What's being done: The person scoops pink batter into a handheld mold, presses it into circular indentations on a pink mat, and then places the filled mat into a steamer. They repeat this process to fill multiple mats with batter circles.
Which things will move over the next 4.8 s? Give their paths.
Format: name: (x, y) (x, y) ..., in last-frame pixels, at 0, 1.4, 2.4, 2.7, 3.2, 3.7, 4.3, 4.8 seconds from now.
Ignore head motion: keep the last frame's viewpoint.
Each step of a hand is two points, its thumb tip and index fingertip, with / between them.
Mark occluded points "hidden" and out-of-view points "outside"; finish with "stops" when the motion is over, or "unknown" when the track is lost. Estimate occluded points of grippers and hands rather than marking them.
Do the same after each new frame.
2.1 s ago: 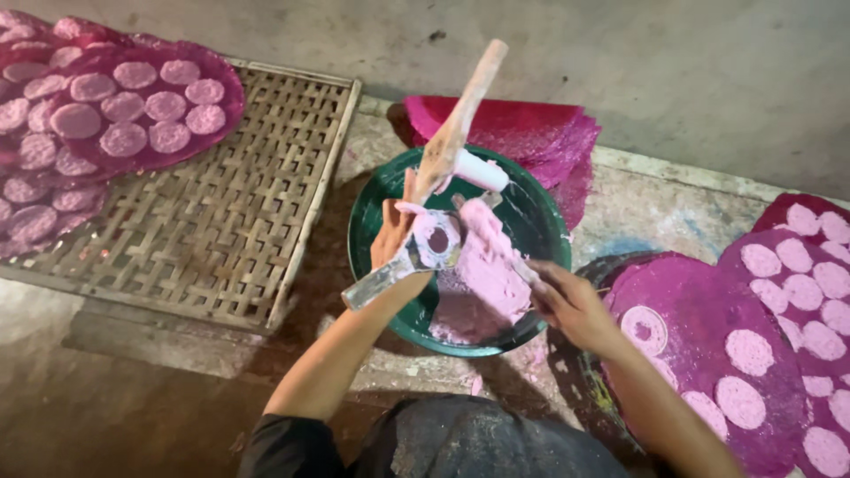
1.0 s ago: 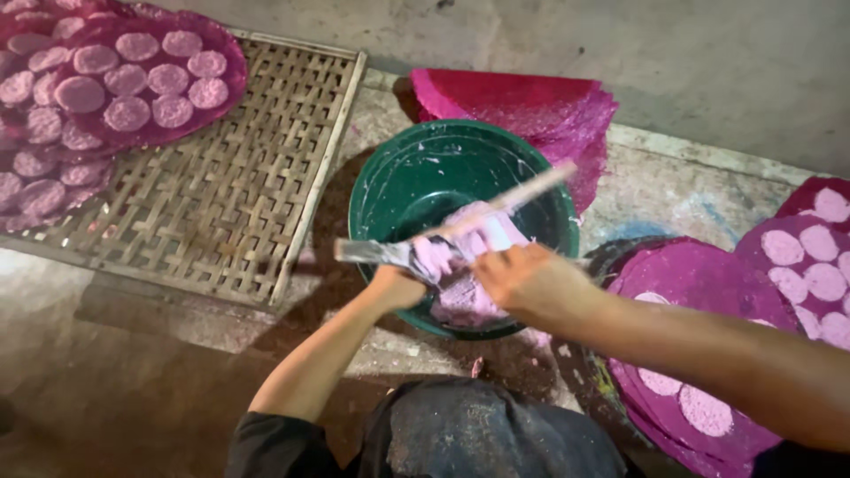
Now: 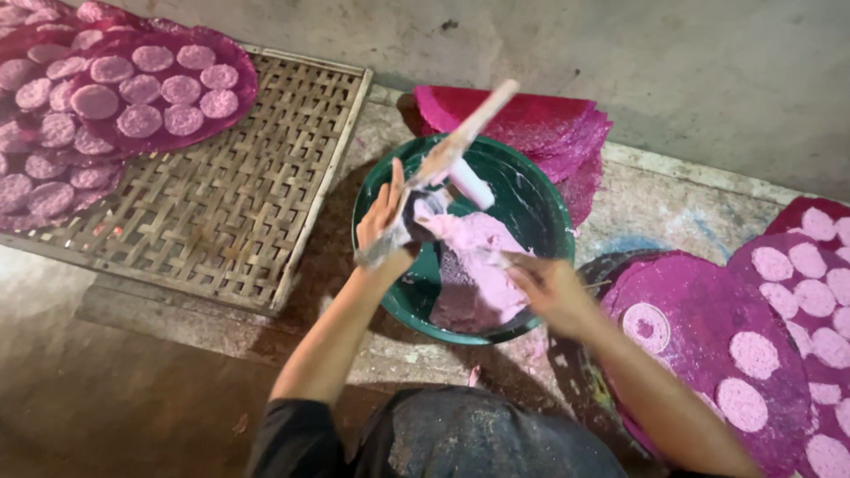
metal press mold with brass barrel: (414, 220) (428, 274) (408, 231) (406, 223) (479, 299) (662, 377) (738, 378) (669, 326)
wooden-handled plunger: (446, 154) (493, 237) (437, 146) (425, 149) (615, 225) (761, 421) (806, 370) (706, 330)
narrow batter spatula: (481, 252) (464, 283) (469, 250) (449, 267) (465, 280) (482, 293) stops
left hand: (437, 216)/(390, 159) (449, 261)/(452, 227) (426, 224)/(386, 159) (422, 222)/(400, 170) (493, 328)/(511, 310) (678, 364)/(678, 359) (732, 289)/(798, 257) (641, 226)/(656, 241)
right hand: (515, 277)/(509, 264) (497, 288)/(492, 277) (482, 276)/(475, 253) (476, 285)/(467, 262) (631, 275)/(613, 200) (752, 440)/(831, 426) (821, 423)/(741, 415) (727, 368)/(695, 385)

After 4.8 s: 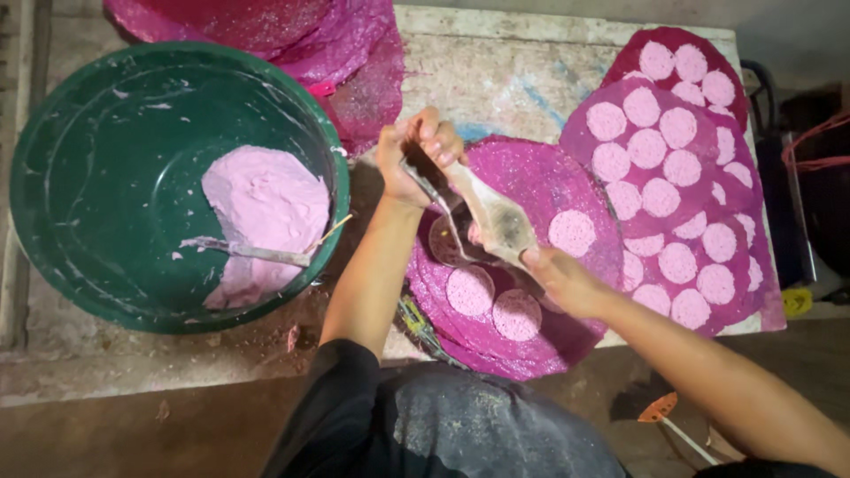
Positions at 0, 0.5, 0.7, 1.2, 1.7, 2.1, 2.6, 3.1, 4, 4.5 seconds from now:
metal press mold with brass barrel: (465, 228) (478, 226) (486, 225) (541, 237) (593, 264) (602, 271) (615, 283) (569, 284) (526, 263) (507, 259)
wooden-handled plunger: (499, 223) (521, 214) (532, 218) (591, 250) (641, 296) (648, 302) (658, 323) (615, 293) (558, 255) (535, 248)
white plastic ring: (454, 239) (454, 239) (454, 239) (453, 239) (454, 239) (453, 237) (510, 249) (509, 263) stops
left hand: (399, 127)/(422, 140) (415, 110)/(452, 116) (430, 158)/(454, 163) (437, 259)/(447, 240) (435, 268)/(450, 201) (442, 266)/(461, 199) (495, 277)/(521, 201) (537, 221)/(552, 194) (483, 170)/(491, 181) (471, 151)/(477, 167)
right hand: (529, 254)/(518, 272) (549, 246)/(529, 275) (564, 254)/(531, 275) (589, 308)/(544, 270) (623, 345)/(576, 303) (632, 349)/(585, 305) (650, 371)/(593, 319) (615, 339)/(567, 342) (587, 276)/(587, 312) (562, 272)/(552, 298)

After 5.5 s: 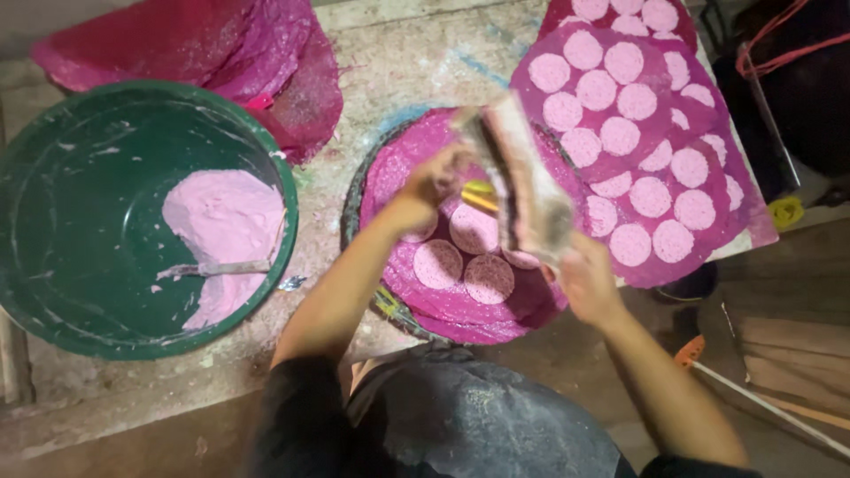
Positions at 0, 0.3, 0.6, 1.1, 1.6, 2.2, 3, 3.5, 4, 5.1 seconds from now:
metal press mold with brass barrel: (505, 202) (600, 231) (644, 256) (585, 233) (338, 394) (56, 369) (94, 308) (84, 304) (75, 280) (71, 244)
wooden-handled plunger: (542, 206) (640, 239) (681, 266) (616, 243) (381, 410) (250, 327) (41, 192) (24, 192) (29, 176) (24, 150)
narrow batter spatula: (218, 268) (218, 268) (218, 268) (218, 268) (218, 268) (218, 268) (209, 182) (253, 256) (139, 258) (143, 278)
white plastic ring: (475, 227) (476, 227) (473, 206) (481, 174) stops
left hand: (470, 179)/(484, 153) (468, 260)/(487, 188) (468, 241)/(473, 168) (491, 231)/(512, 149) (367, 372)/(387, 354) (89, 416)/(142, 379) (125, 276)/(87, 257) (113, 274)/(71, 256) (121, 261)/(46, 231) (97, 240)/outside
right hand: (572, 255)/(538, 243) (639, 294)/(591, 259) (673, 318)/(622, 294) (595, 310)/(576, 282) (425, 420)/(417, 350) (270, 273)/(277, 260) (227, 200)/(231, 196) (291, 268)/(286, 259) (219, 250)/(209, 248) (219, 287)/(193, 260)

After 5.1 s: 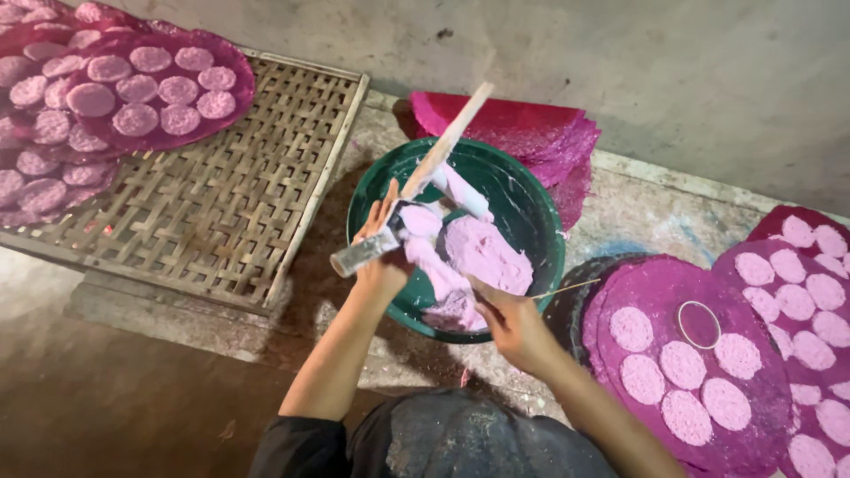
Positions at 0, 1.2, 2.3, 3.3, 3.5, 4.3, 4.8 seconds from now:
metal press mold with brass barrel: (409, 226) (398, 253) (393, 225) (484, 292) (561, 331) (709, 383) (798, 424)
wooden-handled plunger: (436, 157) (457, 197) (422, 147) (598, 205) (757, 315) (796, 430) outside
narrow batter spatula: (449, 275) (478, 271) (449, 278) (482, 262) stops
round pink mat stack on turntable: (688, 364) (688, 364) (688, 364) (688, 364) (688, 364) (688, 364) (662, 363)
left hand: (423, 231)/(397, 176) (428, 267)/(425, 244) (420, 231)/(405, 195) (508, 324)/(518, 301) (580, 377)/(603, 340) (713, 426)/(721, 405) (619, 294)/(586, 256)
right hand: (481, 309)/(474, 278) (539, 282)/(524, 270) (477, 299)/(469, 273) (620, 265)/(604, 206) (782, 339)/(716, 253) outside/(712, 461) outside/(752, 463)

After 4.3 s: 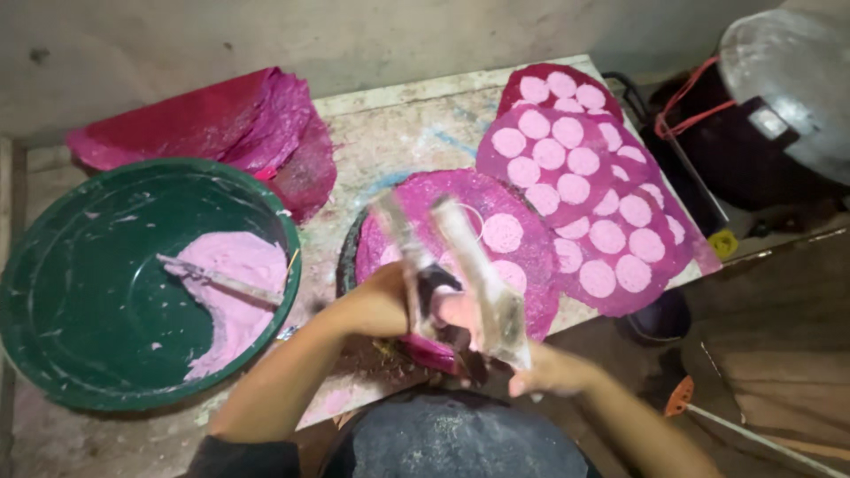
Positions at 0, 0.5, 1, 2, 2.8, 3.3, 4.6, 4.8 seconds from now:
metal press mold with brass barrel: (428, 295) (538, 273) (527, 258) (439, 276) (427, 267) (403, 252) (508, 236) (535, 257)
wooden-handled plunger: (491, 299) (610, 291) (592, 275) (480, 238) (442, 237) (427, 232) (557, 239) (582, 258)
white plastic ring: (464, 222) (464, 222) (464, 222) (464, 222) (464, 222) (464, 222) (416, 272) (429, 303)
left hand: (448, 328)/(459, 301) (397, 233)/(363, 211) (365, 298)/(344, 290) (364, 217)/(374, 188) (345, 206)/(358, 201) (331, 184)/(341, 184) (436, 293)/(392, 245) (442, 337)/(404, 282)
right hand: (504, 397)/(454, 359) (546, 367)/(530, 321) (537, 343)/(522, 297) (529, 256)/(506, 292) (475, 239)/(486, 289) (456, 245)/(466, 285) (565, 294)/(536, 250) (590, 309)/(552, 261)

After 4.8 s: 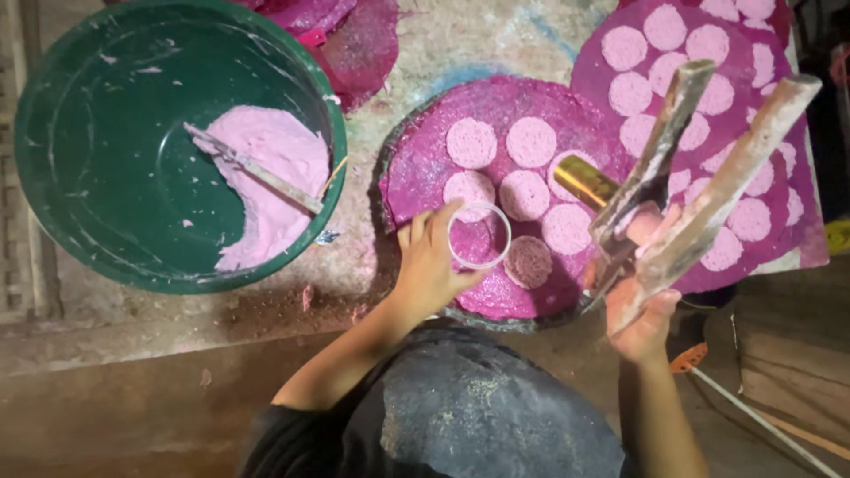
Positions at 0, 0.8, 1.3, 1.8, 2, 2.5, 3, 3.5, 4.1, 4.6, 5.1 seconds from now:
metal press mold with brass barrel: (627, 215) (485, 257) (483, 250) (466, 250) (486, 243) (457, 227) (621, 243) (648, 251) (346, 347) (224, 388) (182, 289)
wooden-handled plunger: (691, 232) (523, 230) (518, 231) (493, 232) (514, 222) (489, 221) (672, 240) (696, 255) (394, 378) (272, 421) (149, 170)
white plastic ring: (478, 235) (472, 260) (472, 260) (472, 260) (472, 260) (472, 260) (474, 253) (413, 171) (409, 176) (409, 176) hidden
left hand: (484, 273)/(455, 206) (385, 153)/(427, 169) (415, 163)/(434, 175) (392, 158)/(413, 177) (412, 154)/(430, 171) (367, 150)/(410, 165) (489, 284)/(456, 221) (434, 199)/(383, 131) (397, 390)/(425, 338) (202, 390)/(232, 370) (191, 302)/(222, 290)
right hand: (684, 301)/(642, 221) (570, 243)/(565, 296) (552, 248)/(568, 282) (528, 247)/(538, 285) (545, 239)/(558, 265) (523, 241)/(525, 245) (665, 307)/(612, 259) (690, 319)/(648, 262) (427, 388)/(452, 322) (290, 451)/(337, 403) (202, 148)/(151, 137)

